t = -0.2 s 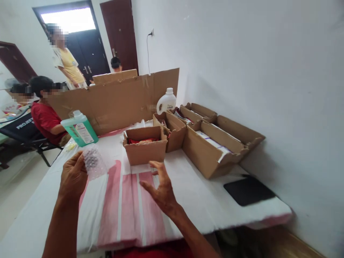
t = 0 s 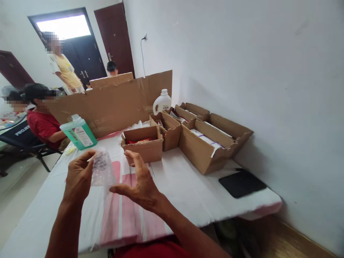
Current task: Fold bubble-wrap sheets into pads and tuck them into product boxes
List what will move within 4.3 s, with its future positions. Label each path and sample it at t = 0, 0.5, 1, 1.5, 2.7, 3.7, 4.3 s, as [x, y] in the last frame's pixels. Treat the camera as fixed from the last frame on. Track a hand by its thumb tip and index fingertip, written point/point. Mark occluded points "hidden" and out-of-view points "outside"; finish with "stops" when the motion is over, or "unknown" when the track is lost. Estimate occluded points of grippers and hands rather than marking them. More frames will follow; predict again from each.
clear bubble-wrap sheet: [102, 169] [123, 167] [127, 163] [137, 194] [144, 192] [143, 193] [146, 207]
left hand: [104, 157]/[102, 153] [122, 153]/[117, 157] [114, 174]/[112, 176] [169, 211]/[176, 206] [135, 187]/[127, 176] [127, 196]/[120, 181] [116, 246]/[123, 228]
right hand: [108, 187]/[125, 152] [126, 156]/[123, 154] [140, 148]/[139, 150] [159, 165]/[155, 164] [155, 177]/[161, 163] [159, 189]/[164, 171] [191, 228]/[179, 215]

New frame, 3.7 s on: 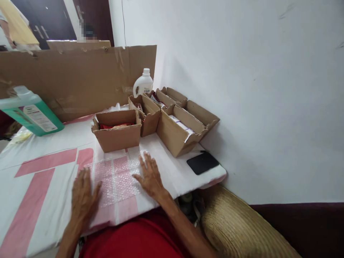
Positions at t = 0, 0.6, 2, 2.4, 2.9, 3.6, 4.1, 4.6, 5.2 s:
clear bubble-wrap sheet: [116, 183] [119, 194] [116, 182] [116, 181] [118, 180] [121, 183] [124, 192] [138, 170] [136, 171]
left hand: [100, 186]/[91, 171] [87, 235]/[94, 218] [111, 196]/[109, 179] [118, 198]/[111, 179] [86, 207]/[88, 196] [101, 214]/[105, 211] [102, 175]/[114, 171] [130, 177]/[125, 167] [127, 181]/[123, 168]
right hand: [134, 175]/[141, 157] [161, 204]/[151, 195] [123, 193]/[127, 172] [124, 197]/[127, 173] [136, 190]/[136, 180] [131, 192]/[129, 185] [134, 190]/[131, 192] [148, 166]/[146, 169] [145, 168]/[146, 171]

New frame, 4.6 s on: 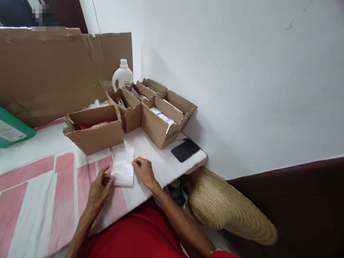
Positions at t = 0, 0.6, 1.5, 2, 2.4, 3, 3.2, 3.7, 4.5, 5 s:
clear bubble-wrap sheet: [123, 168] [122, 170] [123, 167] [123, 172] [126, 167] [125, 171] [126, 171] [123, 158] [93, 126] [92, 130]
left hand: [114, 177]/[109, 167] [112, 182]/[107, 170] [117, 188]/[122, 177] [115, 175]/[116, 167] [124, 177]/[125, 163] [124, 182]/[125, 166] [122, 181]/[123, 165] [108, 162]/[105, 147] [84, 150]/[84, 140] [84, 145]/[86, 138]
right hand: [134, 163]/[131, 166] [131, 165]/[132, 168] [130, 180]/[127, 166] [131, 173]/[132, 176] [131, 164]/[131, 166] [120, 182]/[123, 161] [123, 183]/[124, 162] [132, 158]/[128, 159] [97, 136]/[97, 129] [92, 138]/[90, 130]

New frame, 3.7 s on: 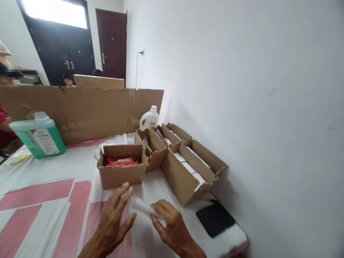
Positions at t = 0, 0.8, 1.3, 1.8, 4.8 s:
cardboard box with bright red snack packets: [123, 166] [119, 162] [119, 158] outside outside
clear bubble-wrap sheet: [144, 208] [116, 155] [117, 160] outside outside
left hand: [128, 208]/[130, 190] [109, 185]/[113, 176] [111, 181]/[116, 174] [93, 174]/[91, 167] [94, 180]/[88, 174]
right hand: [155, 212]/[150, 212] [122, 170]/[122, 163] [116, 171]/[115, 161] [159, 158]/[154, 157] [142, 183]/[145, 178]

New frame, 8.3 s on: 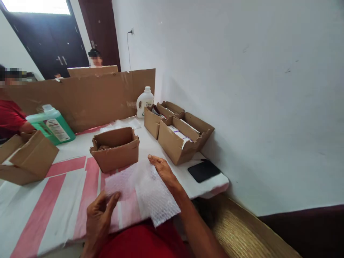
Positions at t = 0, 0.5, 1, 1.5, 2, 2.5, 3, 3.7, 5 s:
clear bubble-wrap sheet: [141, 190] [103, 213] [114, 219] [129, 195] [125, 191] [126, 189] [123, 195] [127, 194] [121, 194]
left hand: [116, 196]/[115, 199] [97, 199]/[96, 211] [96, 209]/[101, 213] [100, 207]/[96, 226] [96, 216]/[83, 205] [118, 202]/[112, 184] [110, 200]/[101, 185] [117, 190]/[112, 175] [86, 210]/[85, 210]
right hand: [150, 154]/[153, 165] [101, 228]/[107, 216] [123, 213]/[126, 215] [122, 169]/[130, 168] [104, 191]/[107, 177] [120, 194]/[126, 173] [142, 177]/[150, 163] [142, 176]/[146, 163] [161, 186]/[161, 190]

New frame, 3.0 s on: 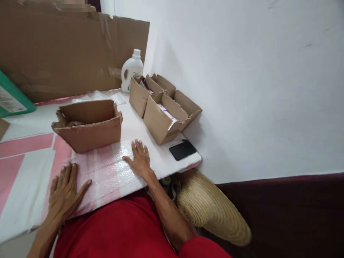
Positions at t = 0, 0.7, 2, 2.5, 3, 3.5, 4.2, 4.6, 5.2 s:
clear bubble-wrap sheet: [102, 176] [106, 175] [99, 175] [98, 174] [98, 172] [98, 169] [103, 171] [113, 173] [124, 165]
left hand: [86, 183]/[74, 167] [95, 171]/[89, 156] [55, 196]/[54, 195] [58, 183]/[56, 183] [103, 196]/[104, 177] [79, 198]/[74, 178] [70, 196]/[74, 193] [82, 182]/[74, 161] [120, 185]/[126, 172]
right hand: [124, 157]/[133, 142] [124, 156]/[129, 142] [143, 166]/[142, 168] [140, 160]/[142, 166] [86, 205]/[92, 173] [127, 168]/[135, 150] [94, 190]/[99, 173] [114, 178]/[114, 183] [130, 164]/[132, 171]

